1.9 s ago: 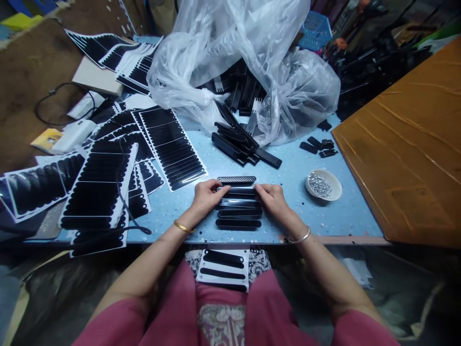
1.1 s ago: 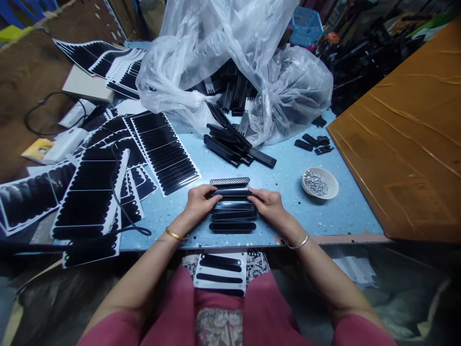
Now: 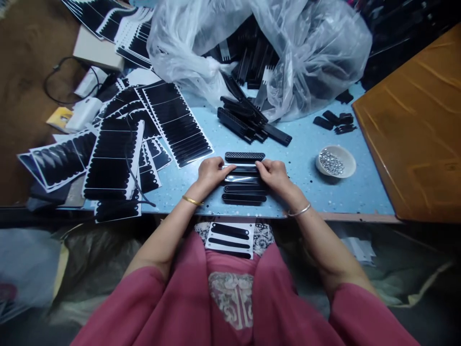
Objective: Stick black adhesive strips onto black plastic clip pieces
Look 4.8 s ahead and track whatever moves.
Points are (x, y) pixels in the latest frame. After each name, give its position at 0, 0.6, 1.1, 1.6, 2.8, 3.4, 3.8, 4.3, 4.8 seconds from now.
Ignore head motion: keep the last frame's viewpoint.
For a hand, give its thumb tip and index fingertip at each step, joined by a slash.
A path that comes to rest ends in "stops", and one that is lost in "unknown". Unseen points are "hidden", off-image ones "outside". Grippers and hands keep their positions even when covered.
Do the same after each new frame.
black adhesive strip: (231, 229) (231, 229) (231, 229) (225, 223) hidden (251, 165) (246, 163) (254, 155) (242, 157)
left hand: (235, 164)/(225, 168) (211, 187)/(209, 187) (218, 236)/(214, 234) (219, 226)/(218, 227) (223, 224)/(220, 219) (249, 170)/(246, 168) (246, 159)/(242, 156) (223, 156)/(224, 146) (226, 156)/(229, 152)
right hand: (253, 162)/(258, 173) (283, 190)/(279, 188) (228, 240)/(229, 229) (225, 232)/(222, 223) unknown

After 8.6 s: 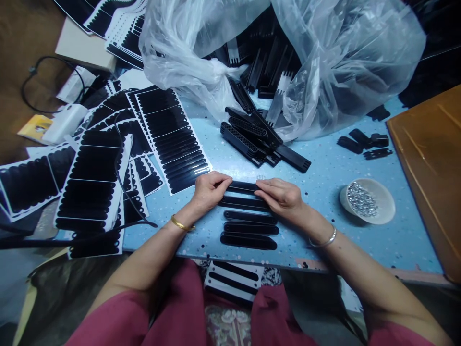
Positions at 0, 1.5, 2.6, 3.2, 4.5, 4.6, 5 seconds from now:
black perforated clip piece: (243, 187) (244, 188) (252, 190) (260, 190) (254, 209) (250, 210) (247, 205)
glossy black clip piece: (245, 204) (245, 204) (245, 204) (245, 204) (251, 219) (248, 217) (246, 213)
bunch of black clip pieces: (249, 230) (249, 230) (249, 230) (249, 230) (250, 229) (249, 224) (246, 221)
black adhesive strip: (243, 186) (244, 187) (252, 187) (259, 187) hidden hidden hidden
left hand: (230, 180)/(233, 183) (231, 180)/(233, 183) (233, 182)/(233, 179) (264, 188)/(251, 187) (246, 247)/(232, 197) (244, 237)/(231, 195) (240, 201)/(245, 191)
right hand: (259, 192)/(252, 187) (259, 193)/(253, 189) (277, 187)/(275, 185) (271, 178)/(273, 193) (294, 206)/(289, 194) (268, 202)/(267, 191) (247, 201)/(247, 192)

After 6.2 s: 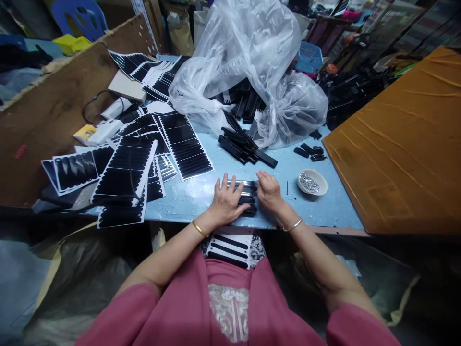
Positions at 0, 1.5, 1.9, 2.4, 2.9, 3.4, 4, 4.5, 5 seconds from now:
bunch of black clip pieces: (246, 202) (228, 192) (195, 254) (115, 266) hidden hidden hidden hidden hidden
black perforated clip piece: hidden hidden hidden hidden hidden hidden hidden (228, 136) (235, 181)
black perforated clip piece: hidden hidden hidden hidden hidden hidden hidden (234, 144) (231, 156)
left hand: (245, 204)/(243, 184) (222, 199)/(219, 197) (163, 282)/(157, 251) (110, 282)/(106, 281) (143, 239)/(146, 236) (217, 146)/(228, 132) (222, 146)/(233, 137) (218, 148)/(222, 148) (221, 169)/(222, 167)
right hand: (257, 184)/(253, 175) (227, 199)/(231, 189) (175, 245)/(175, 239) (106, 279)/(120, 271) (206, 201)/(207, 199) (253, 154)/(255, 151) (234, 159)/(237, 143) (237, 157)/(239, 142) (242, 161)/(241, 154)

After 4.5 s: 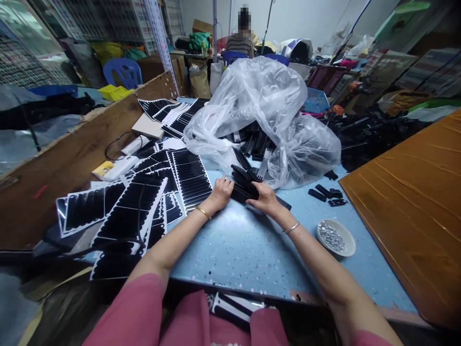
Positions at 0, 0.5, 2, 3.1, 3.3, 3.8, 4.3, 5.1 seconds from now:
black perforated clip piece: (241, 197) (243, 252) stops
black perforated clip piece: (245, 186) (242, 199) (245, 236) (243, 244) stops
black perforated clip piece: hidden hidden hidden hidden hidden (257, 189) (246, 225) (241, 227)
left hand: (228, 189)/(232, 187) (230, 214)/(231, 210) (234, 239)/(237, 230) (230, 223)/(237, 218) (229, 231)/(233, 233) (236, 210)/(240, 203) (235, 222)/(240, 221) (228, 209)/(237, 195)
right hand: (248, 199)/(250, 183) (253, 203)/(252, 195) (259, 232)/(264, 243) (259, 228)/(259, 235) (257, 233)/(257, 238) (264, 204)/(266, 198) (259, 230)/(257, 235) (247, 205)/(245, 205)

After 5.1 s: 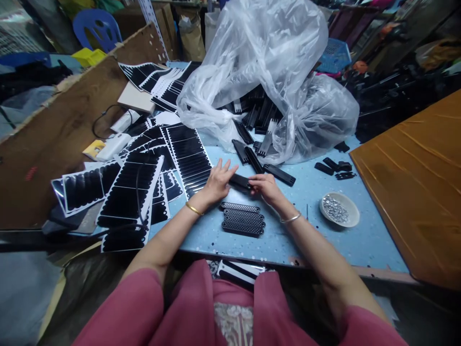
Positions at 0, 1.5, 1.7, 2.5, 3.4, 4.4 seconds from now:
black perforated clip piece: (241, 182) (243, 195) (243, 195) (243, 195) (243, 195) (249, 200)
left hand: (227, 187)/(237, 171) (228, 195)/(233, 190) unknown
right hand: (248, 181)/(246, 182) (301, 200)/(299, 193) (333, 205)/(332, 199) (333, 208)/(328, 206) (249, 210)/(246, 212) (258, 201)/(255, 202)

